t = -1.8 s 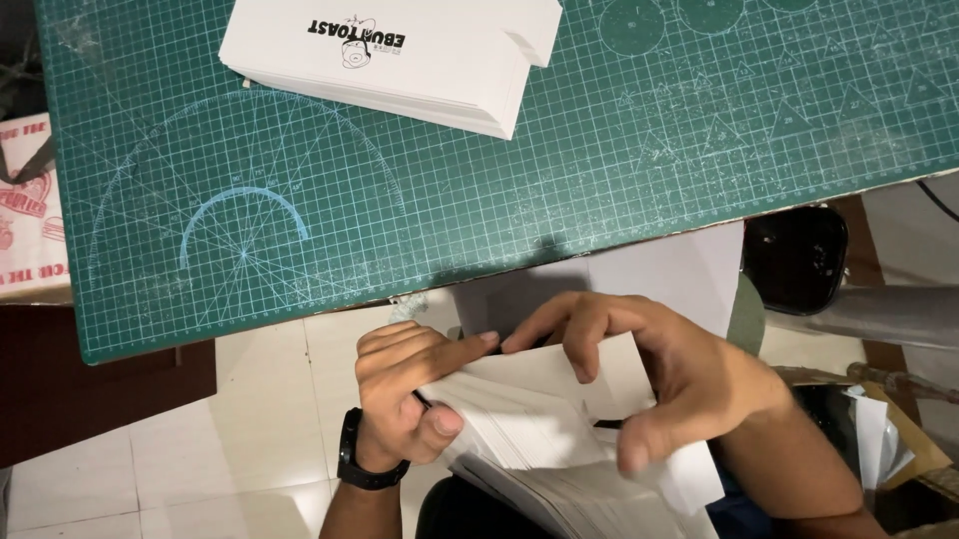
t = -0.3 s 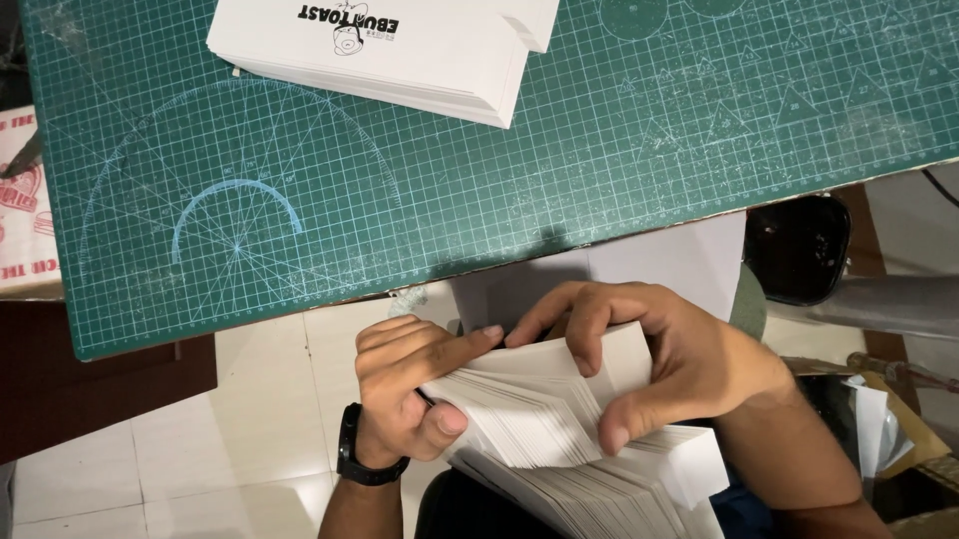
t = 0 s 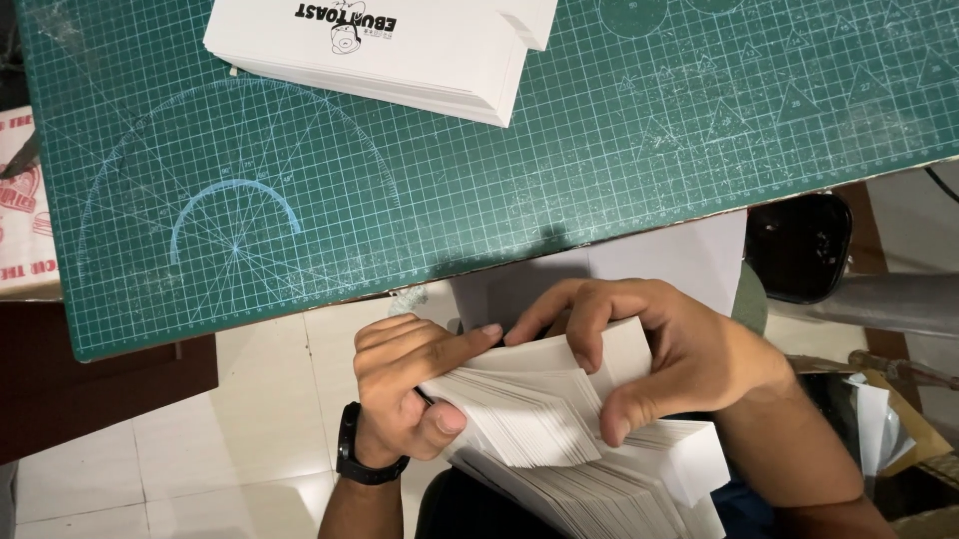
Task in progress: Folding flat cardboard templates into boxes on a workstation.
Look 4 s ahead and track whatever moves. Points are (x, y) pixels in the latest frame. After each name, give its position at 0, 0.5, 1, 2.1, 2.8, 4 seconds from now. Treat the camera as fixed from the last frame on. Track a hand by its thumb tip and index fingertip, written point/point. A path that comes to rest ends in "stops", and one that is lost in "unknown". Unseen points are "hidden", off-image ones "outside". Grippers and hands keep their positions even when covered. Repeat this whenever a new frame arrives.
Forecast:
thin bundle of white cardboard box templates: (577, 434) (573, 438) (575, 434) (589, 428) (563, 465) (567, 457)
right hand: (608, 429)/(598, 372) (603, 456)/(590, 381) (592, 401)/(566, 353) (589, 398)/(567, 356) (588, 460)/(577, 381) (577, 430)/(577, 381)

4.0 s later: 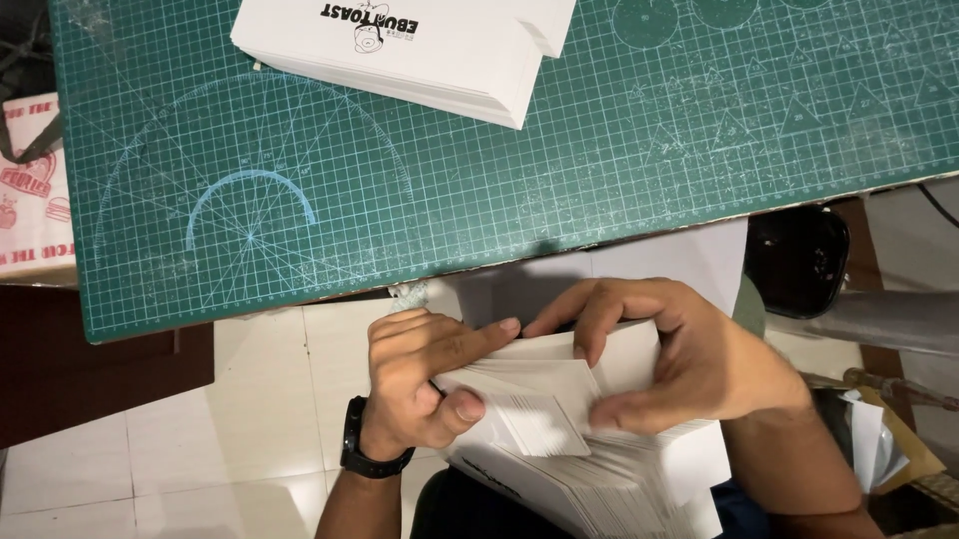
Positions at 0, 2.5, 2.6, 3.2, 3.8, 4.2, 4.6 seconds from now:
thin bundle of white cardboard box templates: (584, 431) outside outside outside stops
thick stack of white cardboard box templates: (402, 37) (402, 37) (402, 37) (431, 28) (436, 19) (434, 9) outside
left hand: (472, 405)/(509, 327) outside outside (364, 135)/outside (375, 117)/outside (376, 117)/outside (368, 98)/outside

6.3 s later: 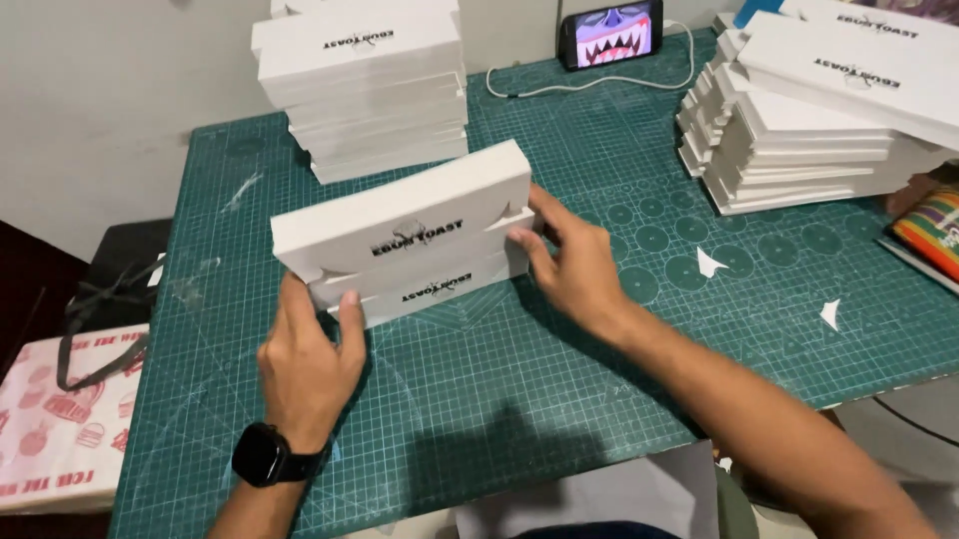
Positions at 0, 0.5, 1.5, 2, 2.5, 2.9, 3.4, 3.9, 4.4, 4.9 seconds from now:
thick stack of white cardboard box templates: (408, 244) (415, 240) (443, 167) (488, 276) (506, 274) (510, 273) (510, 270) (512, 267) stops
left hand: (345, 298)/(300, 262) (354, 297)/(151, 193) (394, 256)/(359, 223) (411, 321)/(372, 291) (422, 320)/(377, 288) (417, 329)/(370, 283) (408, 345)/(360, 293) (408, 351)/(368, 305) (409, 334)/(381, 283) (400, 320)/(378, 290)
right hand: (516, 230)/(517, 179) (514, 227)/(512, 191) (559, 211)/(546, 133) (467, 292)/(491, 243) (610, 278)/(654, 187) (605, 277)/(615, 241) (606, 282)/(612, 245) (609, 284)/(614, 238) (613, 282)/(628, 229) (606, 273)/(614, 247)

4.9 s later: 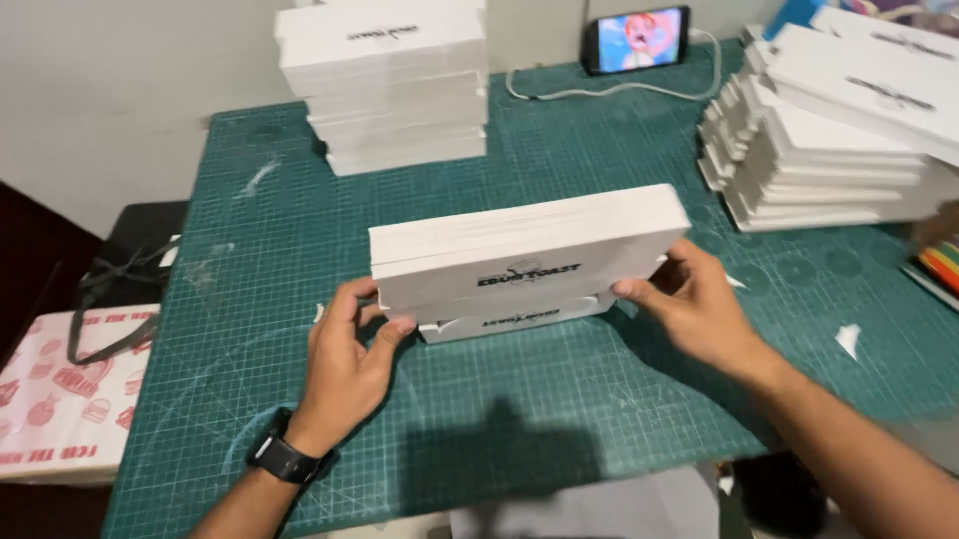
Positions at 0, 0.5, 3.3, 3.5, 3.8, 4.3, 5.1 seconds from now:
thick stack of white cardboard box templates: (524, 268) outside (382, 9) (394, 13) (381, 13) stops
left hand: (408, 318)/(387, 287) outside (386, 34)/outside (390, 45)/outside (306, 84)/(273, 66) (298, 71)/(283, 53) (300, 65)/(293, 55)
right hand: (618, 285)/(627, 259) outside unknown

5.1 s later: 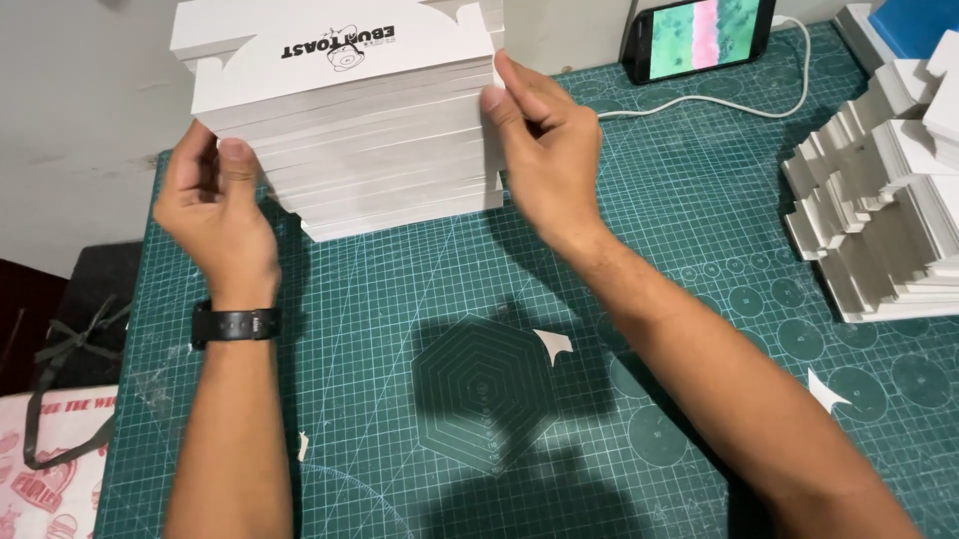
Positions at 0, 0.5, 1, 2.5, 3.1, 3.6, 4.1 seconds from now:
thick stack of white cardboard box templates: (342, 52) (334, 54) (332, 59) (352, 35) (337, 18) (340, 14) (344, 24)
left hand: (232, 139)/(226, 113) (226, 140)/(192, 117) (234, 145)/(209, 104) unknown
right hand: (488, 95)/(493, 59) (481, 96)/(489, 63) (468, 97)/(487, 62) (473, 59)/(481, 34) outside outside (448, 63)/outside

